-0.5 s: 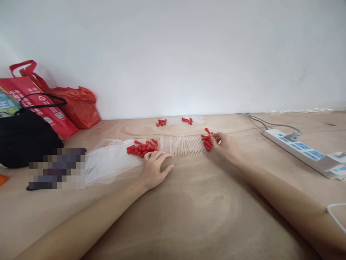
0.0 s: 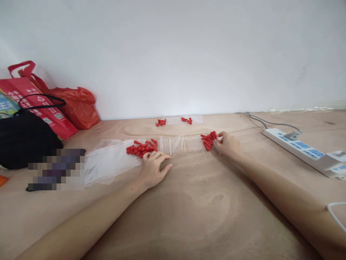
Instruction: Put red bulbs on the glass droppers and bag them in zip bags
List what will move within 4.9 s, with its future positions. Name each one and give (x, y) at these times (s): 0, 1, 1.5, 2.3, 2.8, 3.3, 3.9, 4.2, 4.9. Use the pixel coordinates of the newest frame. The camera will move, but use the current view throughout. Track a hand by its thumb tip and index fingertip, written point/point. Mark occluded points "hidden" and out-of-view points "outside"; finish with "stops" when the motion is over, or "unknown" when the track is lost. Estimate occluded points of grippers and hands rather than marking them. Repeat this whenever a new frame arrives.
red rubber bulb: hidden hidden hidden hidden (210, 139) (191, 161) (192, 156) (188, 160) (188, 164)
glass dropper tube: hidden hidden hidden hidden hidden hidden (174, 148) (177, 159) (179, 164)
left hand: (170, 164)/(171, 160) (170, 164)/(170, 162) (170, 165)/(170, 163) (167, 159)/(163, 159) (165, 151)/(162, 149) (180, 138)/(174, 140) (176, 149)/(175, 151) (171, 161)/(176, 160) (173, 164)/(181, 163)
right hand: (217, 140)/(218, 137) (216, 139)/(221, 143) (224, 138)/(229, 137) (207, 143)/(211, 145) (208, 140)/(208, 143) (190, 162)/(193, 161) (193, 159)/(191, 158) (190, 162)/(183, 159) (188, 166)/(182, 164)

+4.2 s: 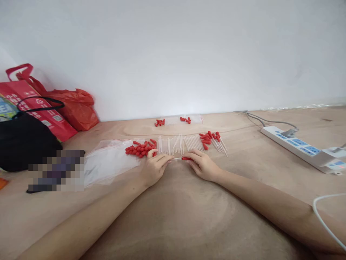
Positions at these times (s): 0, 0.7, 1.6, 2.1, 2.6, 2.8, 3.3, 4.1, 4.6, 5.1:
red rubber bulb: (186, 159) (187, 163) (186, 166) (187, 163) (190, 162) (189, 163) (189, 162) (205, 127) (219, 133) hidden
glass dropper tube: (175, 159) (177, 163) (177, 166) (178, 164) (179, 163) (179, 164) (179, 164) (201, 145) (225, 147) hidden
left hand: (170, 160)/(174, 159) (172, 164)/(179, 162) (174, 166)/(183, 165) (176, 165)/(183, 164) (173, 165)/(174, 167) (173, 165)/(173, 168) (173, 165)/(173, 168) (177, 166)/(176, 154) (175, 165)/(173, 168) (172, 146)/(169, 147)
right hand: (189, 161)/(181, 158) (186, 165)/(181, 163) (185, 170)/(182, 168) (184, 167)/(180, 166) (189, 165)/(186, 163) (189, 167)/(185, 164) (190, 165)/(186, 164) (202, 132)/(201, 132) (214, 135)/(216, 132) (206, 135)/(204, 132)

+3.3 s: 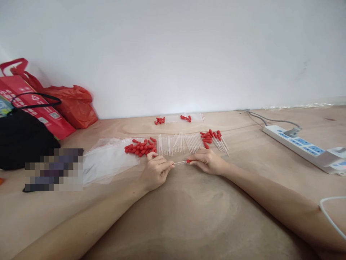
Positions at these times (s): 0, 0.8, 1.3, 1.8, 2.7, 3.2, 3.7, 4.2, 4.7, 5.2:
red rubber bulb: (190, 161) (206, 125) (220, 132) hidden hidden hidden hidden hidden hidden hidden
glass dropper tube: (180, 163) (202, 144) (226, 146) hidden hidden hidden hidden hidden hidden hidden
red rubber bulb: hidden hidden hidden (210, 133) (195, 151) (189, 161) (188, 161) (189, 161) (187, 165) (187, 166)
glass dropper tube: hidden hidden hidden (171, 144) (178, 163) (175, 163) (176, 162) (178, 162) (179, 164) (179, 166)
left hand: (174, 164)/(174, 168) (177, 166)/(177, 153) (175, 165)/(174, 168) (172, 145)/(169, 145) (171, 162)/(169, 164) (176, 163)/(173, 164) (176, 161)/(174, 164) (176, 163)/(179, 163) (176, 165)/(180, 166) (177, 165)/(182, 166)
right hand: (191, 165)/(186, 163) (203, 131)/(202, 131) (215, 134)/(217, 131) (207, 134)/(205, 131) (197, 153)/(190, 150) (190, 163)/(185, 163) (187, 163)/(185, 163) (187, 164)/(182, 163) (187, 169)/(182, 167) (185, 170)/(183, 169)

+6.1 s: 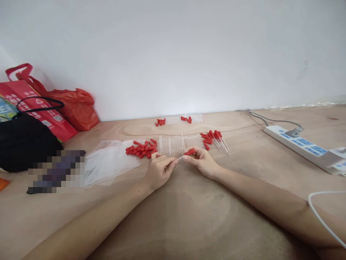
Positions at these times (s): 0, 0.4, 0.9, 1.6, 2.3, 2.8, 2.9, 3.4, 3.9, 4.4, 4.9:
red rubber bulb: (190, 152) (189, 149) (223, 125) (227, 133) hidden hidden hidden hidden hidden hidden hidden
glass dropper tube: (180, 158) (180, 157) (229, 138) (229, 145) hidden hidden hidden hidden hidden hidden hidden
red rubber bulb: hidden (206, 147) (206, 147) (206, 147) (207, 147) (199, 145) (199, 145) (198, 144) (187, 159) (188, 161) (188, 165)
glass dropper tube: hidden hidden hidden hidden hidden hidden hidden (181, 143) (177, 159) (178, 162) (179, 165)
left hand: (176, 161)/(178, 164) (177, 161)/(179, 164) (179, 164)/(179, 160) (178, 164)/(178, 162) (172, 154)/(169, 152) (185, 139)/(180, 138) (184, 138)/(179, 138) (182, 137)/(179, 139) (171, 161)/(176, 161) (170, 163)/(178, 162) (170, 165)/(180, 165)
right hand: (184, 157)/(186, 154) (182, 158)/(183, 152) (221, 128)/(222, 129) (222, 133)/(224, 136) (203, 146)/(210, 151) (199, 145)/(203, 149) (199, 146)/(202, 149) (196, 147)/(201, 149) (188, 161)/(181, 160) (186, 165)/(182, 163) (186, 169)/(183, 169)

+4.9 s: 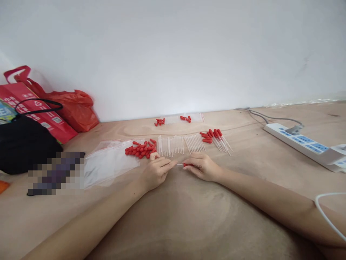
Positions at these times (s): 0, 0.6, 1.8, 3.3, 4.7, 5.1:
red rubber bulb: (187, 165) (187, 165) (218, 127) hidden hidden hidden
glass dropper tube: (178, 165) (178, 165) (222, 142) hidden hidden hidden
red rubber bulb: hidden hidden hidden (195, 141) (187, 162) (187, 163)
glass dropper tube: hidden hidden hidden (171, 142) (178, 162) (178, 163)
left hand: (169, 165)/(179, 165) (172, 166)/(180, 167) (177, 166)/(177, 156) (170, 140)/(167, 142) (170, 162)/(179, 162) (171, 163)/(180, 163)
right hand: (185, 169)/(182, 169) (184, 169)/(182, 168) (215, 129)/(216, 126) (197, 144)/(195, 139) (186, 164)/(182, 164) (185, 166)/(181, 165)

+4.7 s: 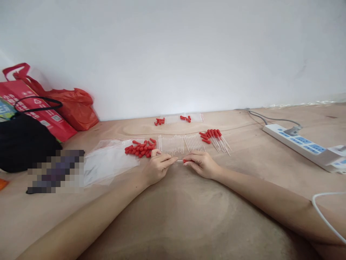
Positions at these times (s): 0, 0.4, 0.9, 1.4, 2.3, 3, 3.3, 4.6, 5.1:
red rubber bulb: (187, 161) (187, 162) (186, 164) (189, 145) (216, 132) hidden hidden hidden hidden
glass dropper tube: (178, 161) (178, 162) (177, 163) (179, 153) (223, 145) hidden hidden hidden hidden
red rubber bulb: hidden hidden (206, 141) (206, 141) (206, 141) (196, 143) (188, 155) (184, 162) (183, 165)
glass dropper tube: hidden hidden hidden hidden hidden hidden (161, 144) (176, 162) (176, 165)
left hand: (170, 161)/(179, 161) (170, 162)/(179, 163) (172, 162)/(179, 163) (175, 162)/(175, 154) (174, 160)/(174, 157) (162, 142)/(157, 144) (162, 139)/(155, 141) (169, 163)/(176, 163) (171, 164)/(177, 165)
right hand: (186, 163)/(182, 164) (185, 165)/(181, 164) (182, 166)/(181, 165) (184, 148)/(186, 148) (209, 134)/(212, 134) (197, 143)/(199, 145) (188, 157)/(190, 157) (184, 164)/(179, 163) (182, 169)/(180, 168)

